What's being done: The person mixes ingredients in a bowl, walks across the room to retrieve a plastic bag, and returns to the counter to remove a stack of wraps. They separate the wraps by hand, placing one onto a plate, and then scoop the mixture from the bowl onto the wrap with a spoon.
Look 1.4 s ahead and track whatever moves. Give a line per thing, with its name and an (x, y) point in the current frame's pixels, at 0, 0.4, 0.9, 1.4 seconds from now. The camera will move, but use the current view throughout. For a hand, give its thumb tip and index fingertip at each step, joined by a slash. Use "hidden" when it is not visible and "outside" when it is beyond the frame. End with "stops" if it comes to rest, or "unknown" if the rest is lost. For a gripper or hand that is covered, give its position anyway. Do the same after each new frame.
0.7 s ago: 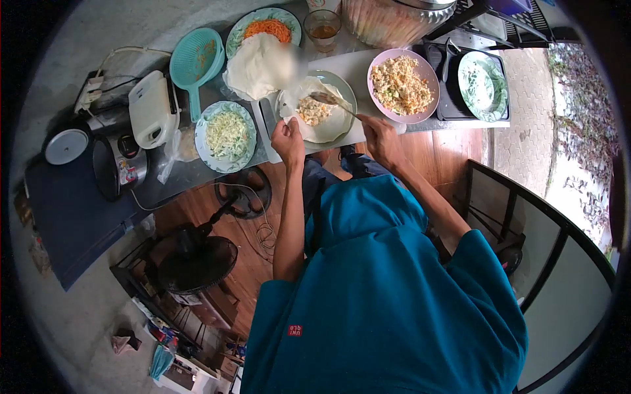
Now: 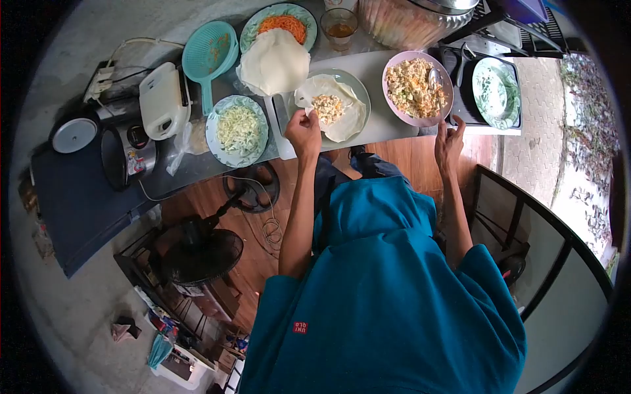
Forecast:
left hand: (313, 112)/(310, 114) (321, 106)/(317, 106) (316, 111)/(316, 104) (315, 128)/(311, 104)
right hand: (443, 121)/(451, 119) (448, 123)/(463, 122) (339, 124)/(348, 119) (342, 125)/(346, 126)

